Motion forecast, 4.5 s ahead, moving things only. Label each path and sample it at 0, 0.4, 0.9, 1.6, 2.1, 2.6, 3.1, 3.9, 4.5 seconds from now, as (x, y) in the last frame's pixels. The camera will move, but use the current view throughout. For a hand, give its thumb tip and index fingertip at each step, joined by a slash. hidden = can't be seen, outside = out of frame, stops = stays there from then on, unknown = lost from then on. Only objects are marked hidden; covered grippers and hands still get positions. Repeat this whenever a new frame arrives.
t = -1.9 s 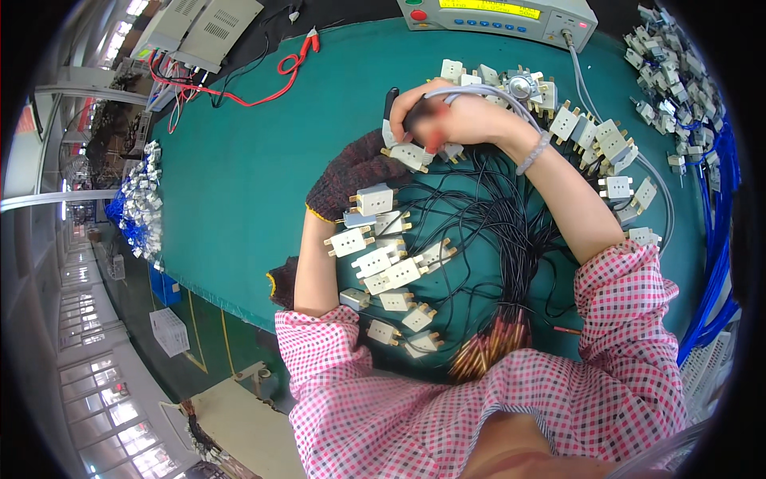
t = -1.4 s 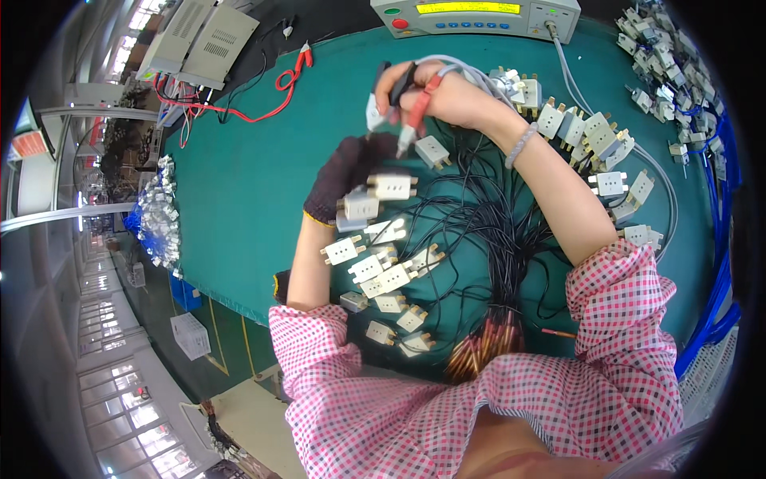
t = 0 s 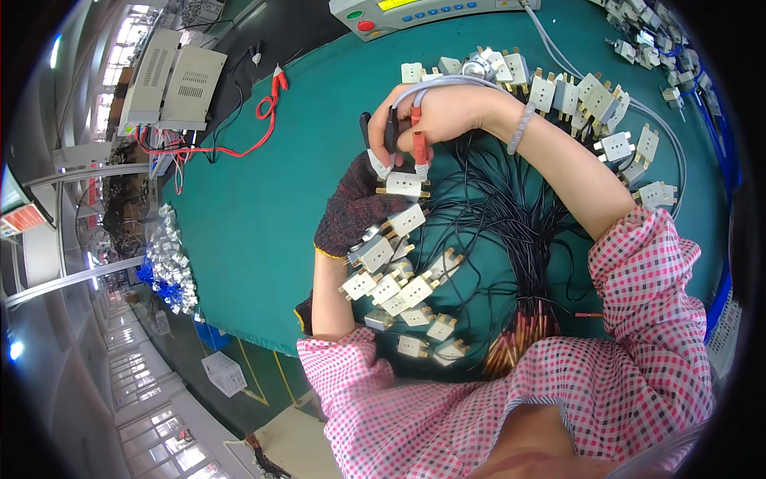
red and black test clips with gray leads: (403, 135) (403, 138) (394, 151) (387, 57) (391, 52) (385, 88) (388, 96) (402, 35) (393, 88)
white thermostat with black lead: (403, 184) (404, 184) (405, 188) (419, 186) stops
white thermostat with black lead: hidden hidden hidden hidden hidden (356, 133) (358, 138) (340, 185) (355, 197)
white thermostat with black lead: hidden hidden hidden hidden hidden hidden hidden (417, 90) (389, 126)
left hand: (407, 205)/(393, 157) (403, 208)/(393, 152) (399, 185)/(399, 151) (377, 161)/(404, 154) (388, 148)/(394, 114) (335, 141)/(356, 120) (349, 149)/(365, 128) (337, 125)/(381, 131) (407, 135)/(406, 112)
right hand: (411, 154)/(400, 162) (404, 153)/(396, 161) (399, 168)/(391, 178) (381, 73)/(362, 73) (395, 57)/(371, 47) (381, 95)/(356, 97) (384, 101)/(362, 106) (390, 41)/(362, 39) (391, 92)/(374, 100)

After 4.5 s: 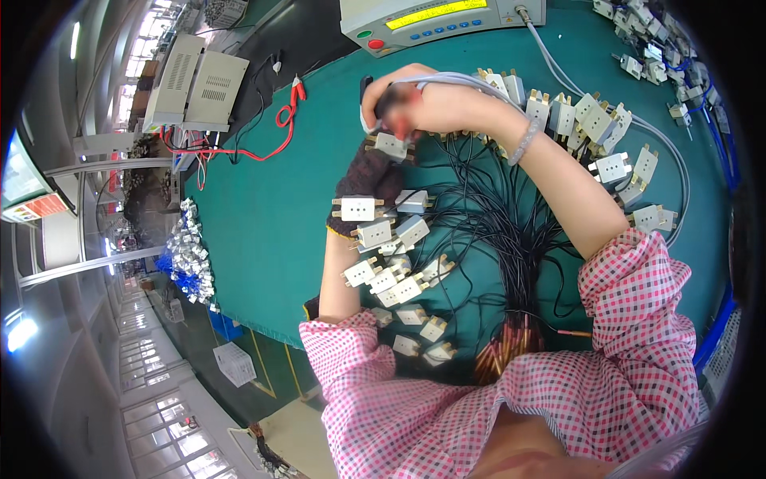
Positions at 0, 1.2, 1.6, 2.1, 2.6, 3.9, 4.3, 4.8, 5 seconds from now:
red and black test clips with gray leads: (395, 110) (397, 95) (391, 81) (397, 115) (397, 125) (393, 84) (392, 126) stops
white thermostat with black lead: (358, 210) (350, 178) (344, 228) stops
white thermostat with black lead: (390, 146) (383, 184) (382, 199) stops
white thermostat with black lead: hidden (431, 120) (431, 120) (383, 153) (380, 156) (378, 197) stops
white thermostat with black lead: hidden hidden hidden hidden hidden (426, 133) (392, 161) stops
left hand: (411, 151)/(411, 129) (356, 141)/(393, 130) (399, 124)/(423, 118) (378, 142)/(351, 140) (384, 115)/(405, 98) (375, 153)/(391, 138) (373, 151)/(397, 137) (365, 157)/(391, 144) (362, 159)/(389, 145)
right hand: (393, 114)/(377, 122) (396, 105)/(377, 110) (391, 89)/(369, 91) (395, 123)/(380, 129) (394, 133)/(387, 137) (386, 86)/(368, 91) (392, 140)/(382, 147) stops

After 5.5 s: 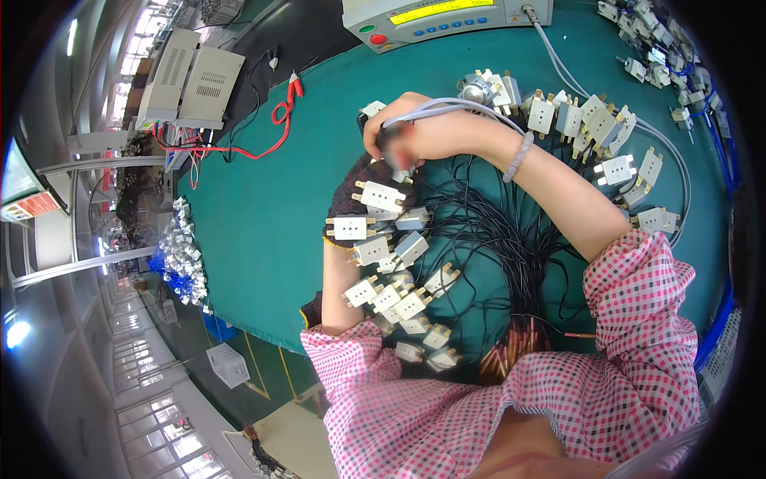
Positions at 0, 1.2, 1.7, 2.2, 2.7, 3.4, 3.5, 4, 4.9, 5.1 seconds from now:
red and black test clips with gray leads: (396, 144) (395, 104) (392, 109) (419, 51) (412, 55) (392, 126) (394, 135) (400, 143) outside outside
white thermostat with black lead: (401, 171) (396, 190) (396, 190) hidden hidden hidden hidden hidden hidden hidden
white thermostat with black lead: hidden (369, 143) (368, 147) (386, 204) hidden hidden hidden hidden hidden hidden
white thermostat with black lead: hidden hidden hidden (427, 136) (408, 152) (384, 174) (379, 175) (381, 175) hidden hidden
left hand: (358, 150)/(389, 138) (353, 136)/(380, 121) (363, 129)/(385, 114) (356, 219)/(368, 206) (438, 138)/(433, 115) (387, 181)/(383, 163) (385, 173)/(379, 162) (389, 176)/(378, 166) (406, 176)/(389, 169) (442, 139)/(422, 120)
right hand: (392, 150)/(385, 158) (392, 104)/(373, 114) (389, 114)/(367, 120) (425, 52)/(403, 43) (418, 57)/(395, 49) (397, 131)/(378, 137) (398, 141)/(376, 145) (392, 147)/(390, 151) unknown

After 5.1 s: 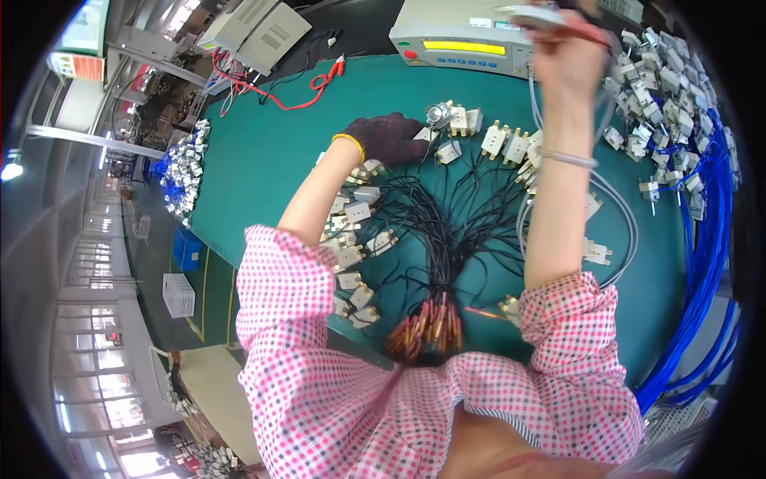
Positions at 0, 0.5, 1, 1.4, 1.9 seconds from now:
red and black test clips with gray leads: (560, 23) (417, 126) (404, 140) (398, 142) (431, 112)
white thermostat with black lead: (424, 137) (371, 142) (378, 140) (380, 142) (362, 142)
left hand: (423, 138)/(417, 122) (376, 142)/(379, 125) (384, 138)/(378, 121) (387, 141)/(377, 121) (379, 146)/(365, 125)
right hand: (550, 10)/outside (419, 120)/(407, 112) (401, 137)/(388, 129) (403, 140)/(388, 133) (428, 113)/(419, 105)

